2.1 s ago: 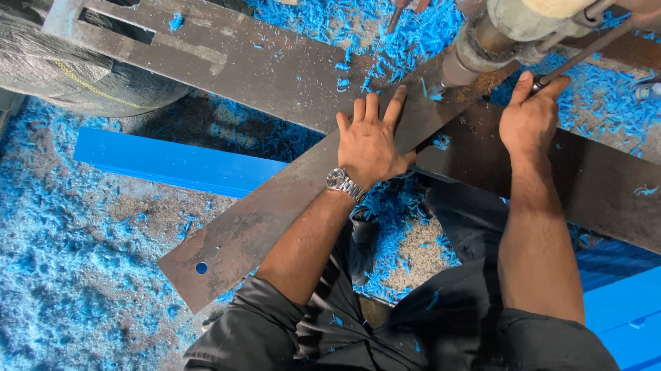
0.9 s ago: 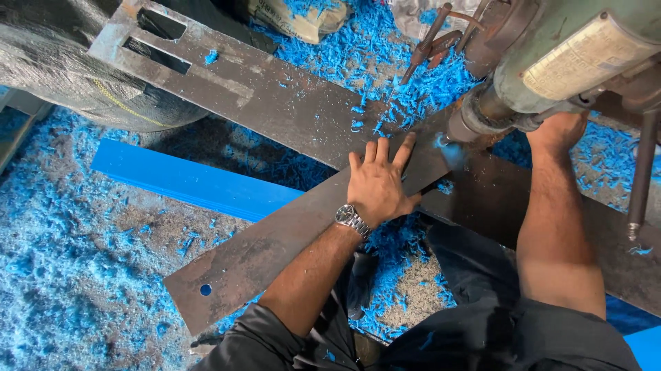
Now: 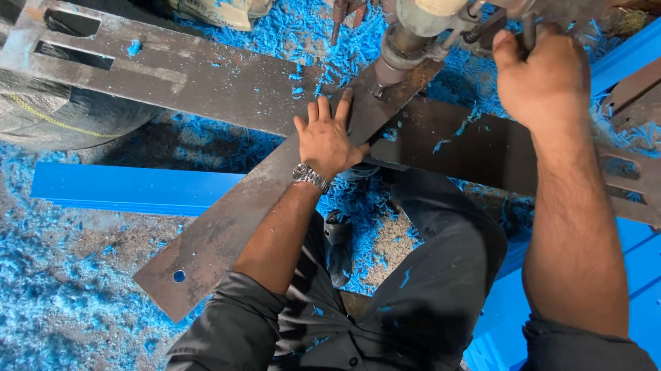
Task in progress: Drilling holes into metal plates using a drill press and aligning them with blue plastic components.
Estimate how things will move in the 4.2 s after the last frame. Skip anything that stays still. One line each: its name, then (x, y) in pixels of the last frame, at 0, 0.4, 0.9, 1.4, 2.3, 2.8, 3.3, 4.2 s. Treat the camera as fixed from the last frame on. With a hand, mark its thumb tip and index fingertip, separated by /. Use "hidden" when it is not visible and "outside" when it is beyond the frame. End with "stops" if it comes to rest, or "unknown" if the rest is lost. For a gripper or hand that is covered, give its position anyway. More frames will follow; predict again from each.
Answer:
drill press feed lever: (529, 31) (527, 31) (534, 32) (524, 40) (517, 40) (513, 43) (513, 47) (517, 46)
right hand: (504, 38)/(528, 45) (517, 38)/(522, 47) (517, 45)/(508, 52) (514, 51)/(507, 55) (504, 48)/(497, 48) (500, 45)/(496, 43) (499, 47)/(497, 43) (502, 42)/(501, 44)

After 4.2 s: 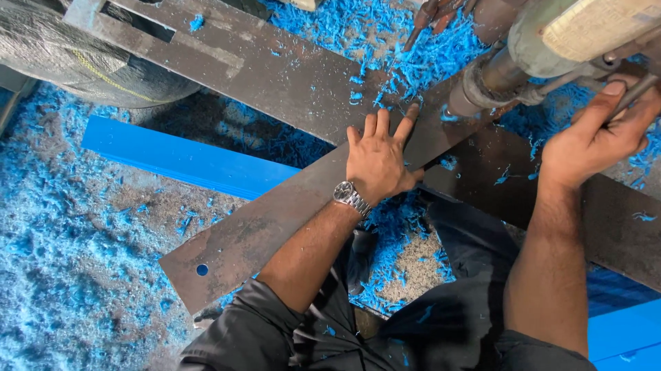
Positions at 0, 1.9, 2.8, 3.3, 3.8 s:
rusty metal template plate with two holes: (337, 184) (334, 184) (327, 268) (355, 305) (350, 289)
drill press feed lever: (630, 98) outside hidden hidden hidden
left hand: (419, 179)/(412, 106) (410, 180)/(405, 109) (399, 332)/(448, 287) outside/(482, 353) (423, 257)/(403, 245)
right hand: (612, 91)/(607, 91) outside (560, 353)/(554, 345) (555, 364)/(571, 369) (553, 351)/(572, 354)

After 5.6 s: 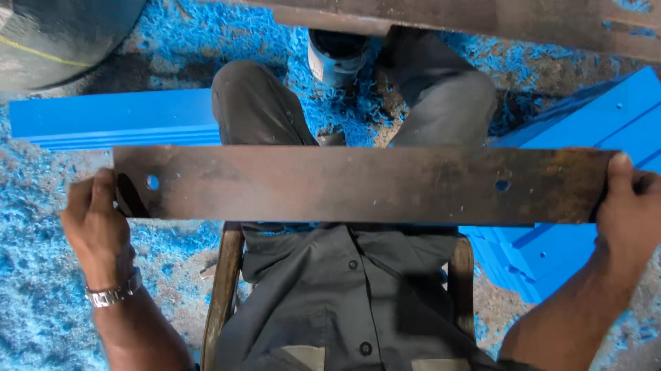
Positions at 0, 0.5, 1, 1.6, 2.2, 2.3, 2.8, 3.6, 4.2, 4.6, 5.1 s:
rusty metal template plate with two holes: (362, 184) (356, 129) (332, 102) stops
blue plastic strip with two holes: hidden (357, 196) (349, 202) (352, 169) (481, 262) (482, 270) (546, 272) (603, 243) (598, 244) (617, 242) (656, 218)
left hand: (108, 175)/(122, 184) (135, 98)/(153, 132) (131, 130)/(147, 142) (172, 77)/(186, 76) (570, 177)/(559, 161) (577, 200)/(561, 181) (598, 259)/(583, 264) (528, 212)/(518, 213) (512, 203)/(505, 202) (506, 213)/(502, 209) (503, 222)/(493, 207)
right hand: (612, 180)/(612, 190) (561, 104)/(561, 125) (538, 133)/(547, 143) (556, 204)/(540, 214) (451, 362)/(437, 356) (435, 370)/(422, 364) (464, 360)/(458, 349) (525, 329)/(510, 313) (525, 329)/(516, 311) (535, 314)/(536, 297) (582, 292)/(568, 281)

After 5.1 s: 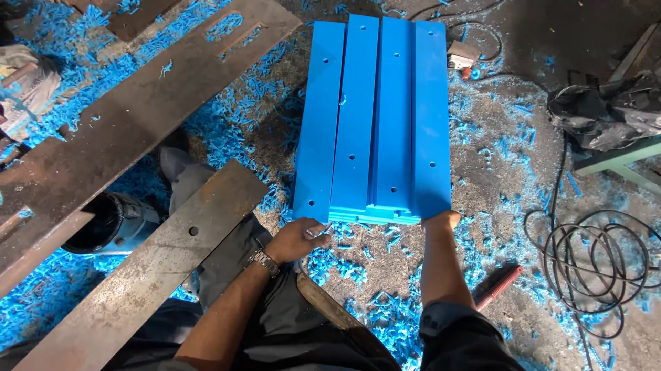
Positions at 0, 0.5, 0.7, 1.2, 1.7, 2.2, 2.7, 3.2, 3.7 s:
rusty metal template plate with two holes: (143, 283) (143, 283) (143, 283) (143, 283) (204, 249) (216, 269) (213, 279) (202, 247) (195, 246)
blue plastic strip with two holes: (432, 118) (431, 112) (426, 114) (418, 163) stops
left hand: (329, 239)/(322, 229) (328, 239)/(321, 228) (321, 247)/(318, 234) (139, 367)/(136, 344) outside (142, 332)/(116, 328) (153, 365)/(129, 351) outside outside
right hand: (456, 201)/(448, 197) (417, 196)/(460, 189) (407, 204)/(452, 187) (406, 186)/(446, 174) (115, 324)/(107, 307) (116, 341)/(108, 317) (111, 351)/(105, 325) (114, 335)/(114, 313) (98, 328)/(93, 307)

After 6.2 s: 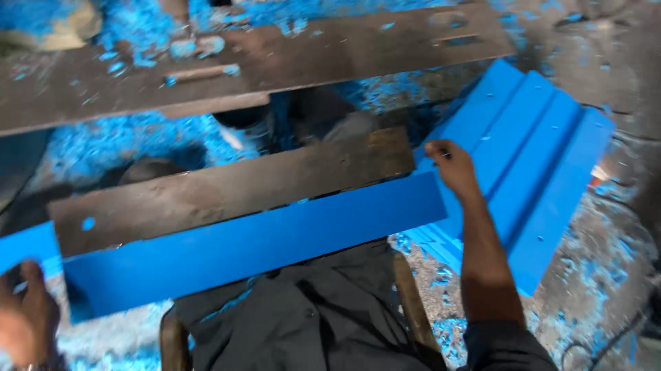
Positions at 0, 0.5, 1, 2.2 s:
rusty metal template plate with two holes: (240, 190) (255, 195) (257, 213) (308, 233)
left hand: (27, 265)/(29, 266) (61, 249)/(60, 261) (10, 290)/(18, 299) (75, 303)/(73, 306)
right hand: (428, 147)/(430, 150) (409, 144)/(420, 149) (440, 154)/(449, 159) (472, 197)/(477, 195)

